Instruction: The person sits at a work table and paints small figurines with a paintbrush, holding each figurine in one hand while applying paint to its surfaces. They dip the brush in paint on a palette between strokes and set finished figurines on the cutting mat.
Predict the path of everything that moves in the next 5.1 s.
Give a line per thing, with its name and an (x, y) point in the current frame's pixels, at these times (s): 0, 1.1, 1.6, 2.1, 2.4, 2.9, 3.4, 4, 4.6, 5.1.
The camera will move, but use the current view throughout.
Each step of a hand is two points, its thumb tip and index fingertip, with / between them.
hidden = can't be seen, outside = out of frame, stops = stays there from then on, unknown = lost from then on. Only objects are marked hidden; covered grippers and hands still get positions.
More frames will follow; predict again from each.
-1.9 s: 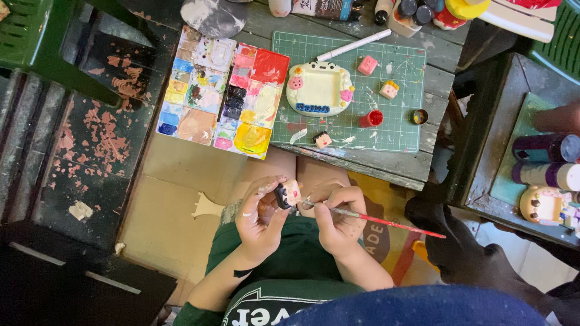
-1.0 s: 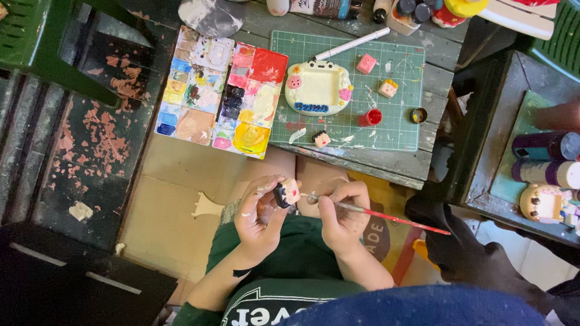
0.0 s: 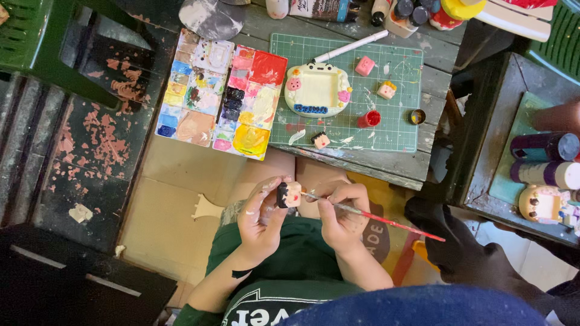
red-handled paintbrush: (373, 216) (378, 214) (378, 217) (380, 211) (379, 214) (375, 220) (371, 229) (372, 230) (369, 231) (367, 232)
left hand: (284, 207)/(278, 182) (287, 205)/(283, 181) (288, 204)/(283, 182) (284, 203)/(278, 180) (284, 203)/(277, 178) (284, 202)/(276, 180) (288, 205)/(277, 183) (288, 207)/(275, 183) (292, 211)/(268, 192) (290, 210)/(266, 191)
right hand: (322, 198)/(335, 197) (324, 193)/(337, 192) (321, 198)/(334, 197) (322, 194)/(334, 196) (320, 198)/(332, 198) (313, 199)/(326, 200) (312, 207)/(326, 207) stops

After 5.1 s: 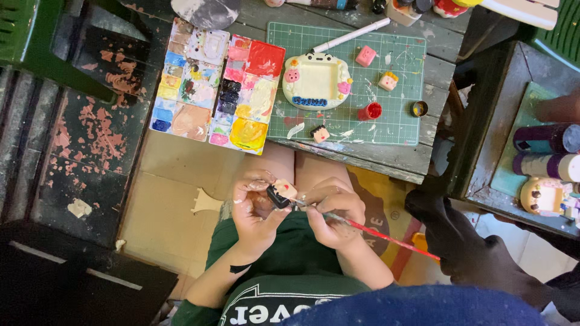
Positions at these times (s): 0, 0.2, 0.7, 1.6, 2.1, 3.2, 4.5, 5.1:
black-haired head figurine: (282, 193) (280, 192) (280, 192) (280, 190) (287, 180) (290, 176) (298, 185) (296, 184)
red-handled paintbrush: (368, 230) (369, 229) (370, 230) (380, 215) (381, 204) (380, 200) (377, 211) (384, 207)
left hand: (288, 207)/(263, 188) (286, 207)/(262, 186) (286, 206)/(262, 187) (285, 207)/(263, 185) (283, 196)/(270, 171) (283, 190)/(279, 170) (292, 200)/(287, 176) (293, 201)/(283, 176)
right hand: (309, 205)/(323, 204) (307, 203)/(321, 203) (309, 204)/(323, 204) (324, 195)/(338, 194) (350, 181)/(357, 178) (349, 186)/(348, 184) (338, 192)/(345, 189) (331, 196)/(336, 192)

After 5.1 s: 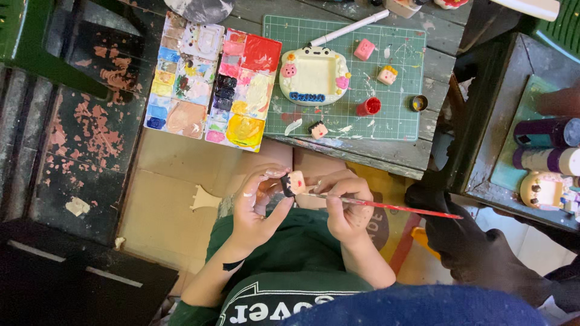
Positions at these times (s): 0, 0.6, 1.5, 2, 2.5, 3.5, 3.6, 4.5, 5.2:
black-haired head figurine: (294, 183) (290, 185) (293, 186) (292, 184) (292, 181) (280, 174) (281, 174) (279, 165) (211, 160)
red-handled paintbrush: (382, 206) (377, 215) (384, 213) (381, 212) (391, 201) (351, 211) (351, 212) (367, 182) (327, 157)
left hand: (290, 200)/(279, 174) (287, 203)/(273, 173) (293, 203)/(278, 175) (292, 203)/(277, 175) (290, 201)/(272, 171) (278, 192)/(269, 168) (277, 191)/(270, 166) (273, 181)/(265, 155) (210, 176)/(196, 153)
right hand: (329, 195)/(334, 190) (318, 199)/(324, 197) (329, 197)/(331, 193) (317, 193)/(324, 193) (344, 184)/(349, 182) (311, 194)/(317, 190) (311, 195)/(317, 190) (333, 164)/(341, 158) (303, 146)/(294, 142)

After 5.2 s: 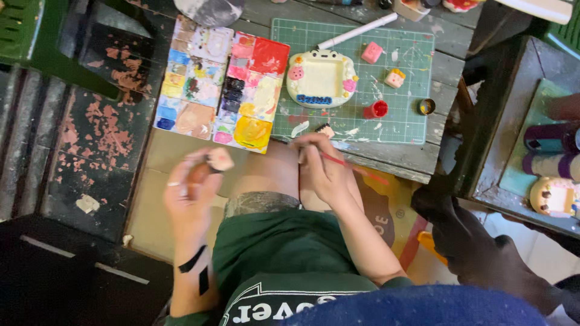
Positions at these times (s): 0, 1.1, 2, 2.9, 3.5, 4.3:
black-haired head figurine: (219, 161) (137, 175) (282, 196) (292, 200) stops
red-handled paintbrush: (333, 159) (199, 122) (369, 215) (375, 229) stops
left hand: (218, 177)/(205, 154) (141, 190)/(120, 172) (283, 214)/(269, 189) (290, 216)/(279, 191) stops
right hand: (309, 149)/(301, 144) (181, 129)/(183, 122) (323, 204)/(327, 202) (320, 217)/(332, 211) stops

